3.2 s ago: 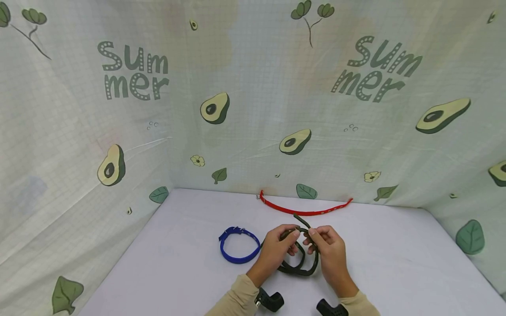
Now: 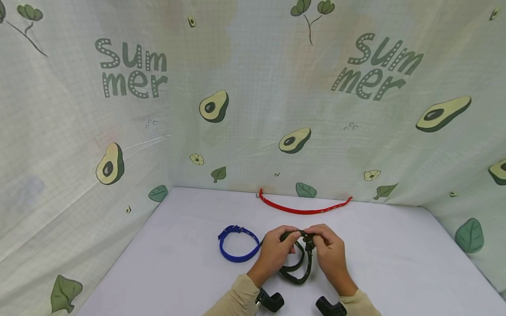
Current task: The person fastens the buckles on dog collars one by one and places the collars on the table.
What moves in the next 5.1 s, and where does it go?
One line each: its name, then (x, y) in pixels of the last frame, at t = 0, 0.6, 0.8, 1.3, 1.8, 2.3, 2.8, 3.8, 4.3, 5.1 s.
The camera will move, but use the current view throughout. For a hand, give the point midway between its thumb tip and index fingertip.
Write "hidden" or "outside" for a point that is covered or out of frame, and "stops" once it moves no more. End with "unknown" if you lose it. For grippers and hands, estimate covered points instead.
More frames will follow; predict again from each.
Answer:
dark green dog collar: (296, 256) (296, 258) (296, 257) (295, 255) (295, 255) (295, 254) (294, 251) (300, 252) (307, 252) (312, 255)
left hand: (303, 236) (302, 234) (300, 233) (297, 230) (296, 230) (293, 230) (289, 228) (296, 230) (301, 233) (304, 239)
right hand: (314, 235) (310, 235) (312, 233) (309, 233) (306, 234) (306, 234) (303, 236) (308, 234) (317, 234) (323, 241)

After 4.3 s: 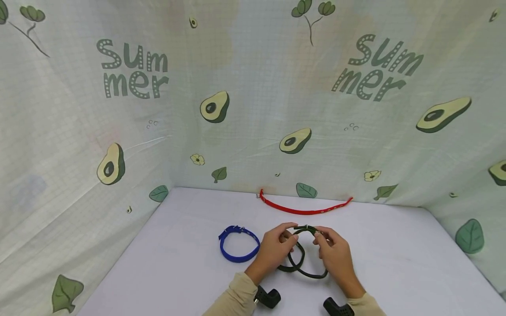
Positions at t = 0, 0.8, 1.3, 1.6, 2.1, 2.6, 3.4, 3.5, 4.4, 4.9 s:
dark green dog collar: (308, 252) (313, 256) (320, 254) (324, 255) (327, 260) stops
left hand: (301, 234) (305, 239) (309, 248) (312, 254) (315, 260) (314, 257) (290, 230) (287, 228) (276, 213) (274, 209)
right hand: (318, 234) (324, 242) (331, 242) (334, 243) (336, 246) (335, 247) (341, 231) (341, 229) (335, 212) (328, 211)

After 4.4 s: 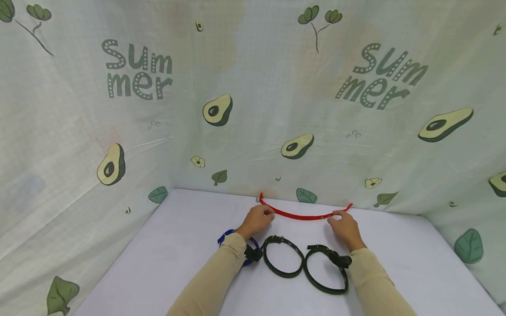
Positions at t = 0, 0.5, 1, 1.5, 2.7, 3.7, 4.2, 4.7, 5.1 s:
red dog collar: (304, 218) (305, 218) (305, 218) (308, 221) (305, 231) (310, 246) (311, 254) (308, 263) (306, 273)
right hand: (336, 219) (328, 217) (329, 223) (332, 226) (335, 223) (351, 227) (347, 228) (340, 229) (339, 234)

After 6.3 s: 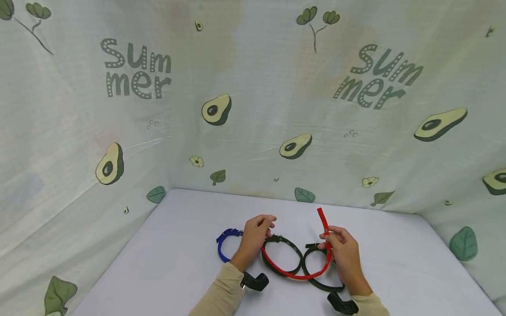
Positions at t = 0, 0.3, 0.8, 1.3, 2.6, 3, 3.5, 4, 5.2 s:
red dog collar: (299, 277) (299, 278) (300, 277) (300, 276) (293, 255) stops
left hand: (276, 221) (276, 220) (277, 222) (276, 221) (281, 218) (284, 219) (285, 220) (286, 221) (290, 226)
right hand: (332, 233) (332, 233) (331, 232) (330, 233) (304, 238) (302, 239) (303, 239) (305, 239) (300, 238)

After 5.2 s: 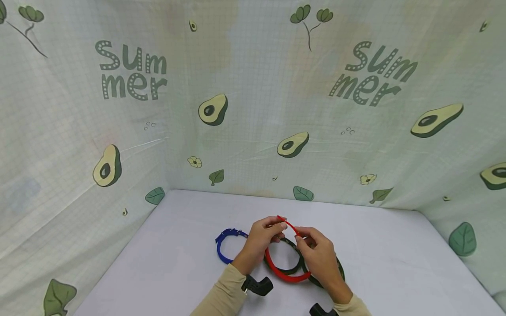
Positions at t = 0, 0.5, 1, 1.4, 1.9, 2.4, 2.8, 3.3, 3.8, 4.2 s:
left hand: (288, 225) (293, 230) (289, 224) (295, 227) (291, 222) (290, 221) (290, 222) (287, 221) (290, 222) (300, 230)

